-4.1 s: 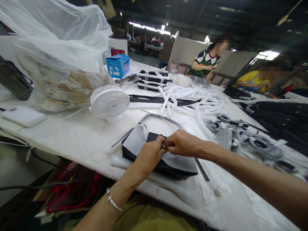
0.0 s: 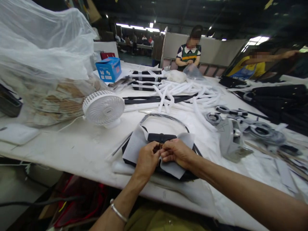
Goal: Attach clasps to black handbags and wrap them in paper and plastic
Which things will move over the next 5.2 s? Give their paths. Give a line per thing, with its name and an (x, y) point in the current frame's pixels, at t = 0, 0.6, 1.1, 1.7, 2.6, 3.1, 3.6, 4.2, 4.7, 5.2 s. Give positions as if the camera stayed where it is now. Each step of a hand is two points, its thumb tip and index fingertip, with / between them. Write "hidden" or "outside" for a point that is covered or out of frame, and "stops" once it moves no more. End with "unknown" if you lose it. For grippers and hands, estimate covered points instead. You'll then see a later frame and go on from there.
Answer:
white wrapping paper sheet: (136, 146) (135, 147) (134, 148) (133, 147) (169, 159) stops
left hand: (161, 149)/(164, 149) (159, 150)/(162, 150) (159, 150)/(159, 151) (160, 149)/(159, 152) (159, 146)/(160, 145) (153, 143)/(156, 143) (151, 142)/(153, 147) (153, 141)/(156, 143) (153, 142)/(157, 143) (156, 146)/(159, 145)
right hand: (162, 148)/(162, 149) (163, 149)/(161, 149) (159, 149)/(160, 149) (160, 148)/(161, 148) (160, 142)/(158, 137) (160, 141)/(158, 144) (156, 142)/(158, 145) (157, 139)/(158, 141) (156, 141)/(151, 137) (155, 143)/(155, 142)

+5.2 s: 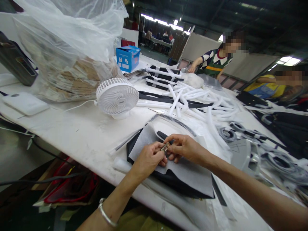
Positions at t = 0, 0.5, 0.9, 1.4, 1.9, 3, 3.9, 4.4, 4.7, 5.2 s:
left hand: (166, 152)/(169, 151) (166, 154)/(165, 159) (164, 149)/(168, 155) (166, 154)/(168, 155) (163, 150)/(166, 155) (164, 151)/(165, 152) (167, 148)/(167, 153) (165, 151)/(166, 152) (164, 151)/(165, 154) (164, 144)/(163, 154)

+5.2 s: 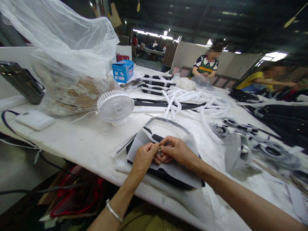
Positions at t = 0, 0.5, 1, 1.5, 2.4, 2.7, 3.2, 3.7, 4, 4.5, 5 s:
black handbag with metal clasp: (164, 164) (162, 163) (161, 163) (162, 164) (162, 162) (161, 161) (162, 160) (162, 159) (163, 159) (160, 159) (164, 167)
white wrapping paper sheet: (173, 169) (173, 169) (173, 169) (173, 169) (173, 169) (173, 169) (173, 169) (173, 169) (173, 169) (163, 161) (168, 163)
left hand: (158, 143)/(159, 153) (161, 148)/(163, 150) (160, 152)/(164, 154) (163, 152)/(162, 154) (162, 149)/(162, 157) (162, 146)/(162, 155) (163, 149)/(162, 157) (164, 150)/(164, 158) (165, 151)/(165, 158) (160, 153)/(165, 154) (160, 154)/(165, 148)
right hand: (161, 149)/(160, 146) (163, 147)/(161, 150) (163, 149)/(163, 152) (172, 154)/(172, 155) (168, 148)/(172, 148) (164, 153)/(165, 154) unknown

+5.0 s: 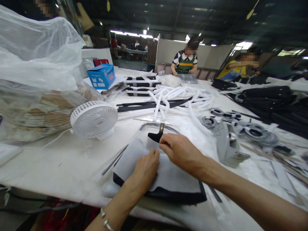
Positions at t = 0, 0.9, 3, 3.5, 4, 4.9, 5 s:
black handbag with metal clasp: (159, 176) (157, 171) hidden hidden (164, 155) (160, 153) (160, 153)
white wrapping paper sheet: (163, 170) (158, 166) hidden hidden (172, 146) (164, 151) (164, 151)
left hand: (153, 161)/(158, 153) (158, 162)/(152, 147) unknown
right hand: (162, 143)/(162, 145) (157, 170)/(166, 153) unknown

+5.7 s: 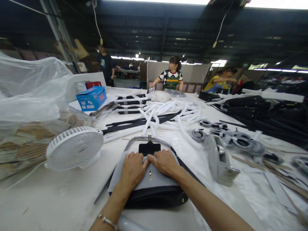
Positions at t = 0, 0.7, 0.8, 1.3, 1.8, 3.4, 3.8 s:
white wrapping paper sheet: (150, 172) (148, 173) (148, 174) (147, 172) (148, 176) (176, 172) (176, 172)
right hand: (149, 157)/(153, 160) (152, 157)/(152, 158) (153, 157)/(153, 158) (152, 141)/(157, 141) (148, 156)/(145, 154) unknown

